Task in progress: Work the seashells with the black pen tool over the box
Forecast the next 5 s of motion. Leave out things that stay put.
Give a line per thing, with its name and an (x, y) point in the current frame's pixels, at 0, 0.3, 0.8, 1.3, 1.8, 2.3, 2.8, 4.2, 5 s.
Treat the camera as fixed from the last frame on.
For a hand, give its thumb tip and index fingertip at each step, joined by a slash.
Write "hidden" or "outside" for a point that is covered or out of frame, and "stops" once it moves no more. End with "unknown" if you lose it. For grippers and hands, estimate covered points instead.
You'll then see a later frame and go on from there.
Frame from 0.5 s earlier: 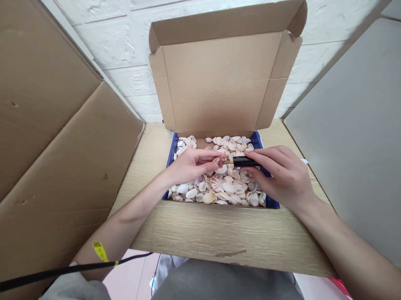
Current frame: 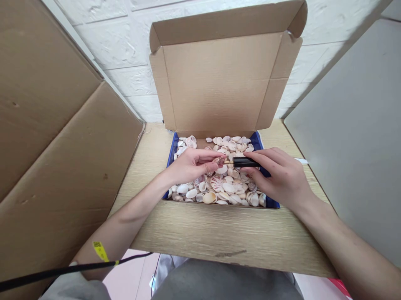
black pen tool with brass tip: (249, 163) (249, 165) (249, 161) (246, 167) (242, 169) (242, 169) (244, 167) (248, 159) (251, 158)
red-speckled seashell: (220, 161) (220, 160) (220, 159) (221, 161) (220, 165) (220, 165) (220, 161) (212, 151) (218, 158)
left hand: (223, 167)/(226, 156) (223, 165)/(226, 155) (225, 166)/(227, 154) (225, 171)/(226, 155) (225, 176)/(228, 160) (226, 175)/(229, 160) (225, 169)/(229, 157) (218, 152)/(218, 149) (222, 163)/(225, 158)
right hand: (244, 166)/(241, 155) (242, 168)/(242, 160) (246, 165)/(241, 154) (239, 170)/(239, 160) (237, 175)/(234, 163) (237, 174)/(235, 162) (238, 172)/(238, 161) (242, 164)/(241, 152) (246, 162)/(243, 148)

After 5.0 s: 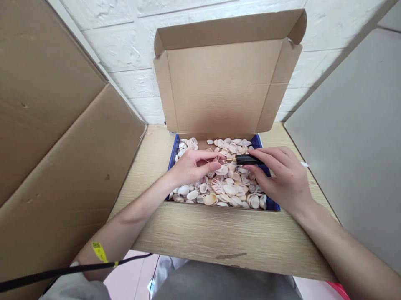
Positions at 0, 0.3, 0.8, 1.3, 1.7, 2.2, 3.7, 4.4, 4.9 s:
left hand: (223, 165)/(226, 160) (224, 166)/(227, 163) (224, 170)/(227, 169) (223, 168)/(226, 165) (223, 168)/(226, 165) (223, 170)/(225, 170) (223, 169)/(226, 167) stops
right hand: (247, 164)/(244, 151) (243, 168)/(242, 157) (248, 166)/(244, 153) (243, 170)/(242, 161) stops

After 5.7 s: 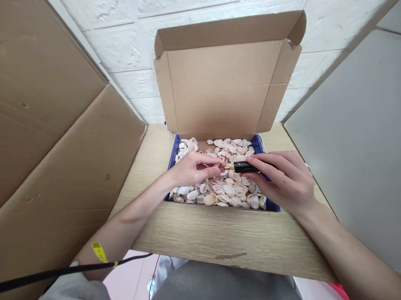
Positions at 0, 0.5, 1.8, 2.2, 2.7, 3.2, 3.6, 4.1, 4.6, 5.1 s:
black pen tool with brass tip: (250, 167) (250, 170) (242, 172) (242, 170) (256, 157) stops
red-speckled seashell: (220, 167) (220, 167) (220, 166) (221, 161) (223, 156) hidden hidden hidden hidden hidden
left hand: (223, 171)/(225, 173) (223, 171)/(226, 172) (225, 171)/(229, 164) (224, 163)/(225, 157) (218, 152)/(219, 156) (223, 165)/(227, 166) (206, 172)/(226, 173) (212, 168)/(223, 164) (220, 163)/(218, 161) (216, 146)/(217, 149)
right hand: (246, 169)/(246, 159) (243, 173)/(242, 163) (239, 177)/(238, 167) (240, 175)/(238, 165) (253, 161)/(252, 153) stops

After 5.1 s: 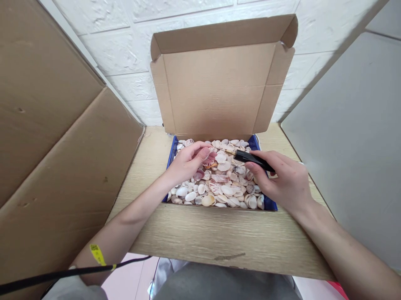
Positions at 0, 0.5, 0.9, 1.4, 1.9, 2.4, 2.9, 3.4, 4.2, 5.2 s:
black pen tool with brass tip: (251, 158) (250, 161) (249, 158) (248, 160) (246, 164) stops
left hand: (212, 147)/(214, 150) (210, 146)/(213, 145) (221, 157)/(221, 155) (222, 160)/(223, 155) stops
right hand: (247, 163)/(248, 155) (246, 164)/(245, 156) (246, 162)/(245, 152) (246, 164)/(243, 154) (241, 169)/(240, 159) stops

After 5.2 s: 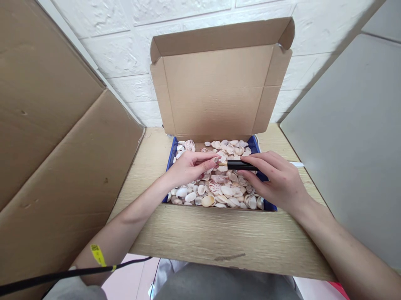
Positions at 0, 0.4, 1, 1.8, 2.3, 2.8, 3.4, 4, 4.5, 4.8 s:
black pen tool with brass tip: (244, 165) (244, 163) (244, 165) (252, 157) (245, 163) (246, 163) (245, 166) stops
right hand: (241, 170)/(239, 159) (245, 167)/(241, 157) (242, 169)/(240, 159) (250, 161)/(250, 151) (242, 168)/(241, 157) (246, 165)/(244, 156) (241, 170)/(240, 160) (244, 167)/(240, 157) (240, 172)/(238, 162) (242, 171)/(240, 161)

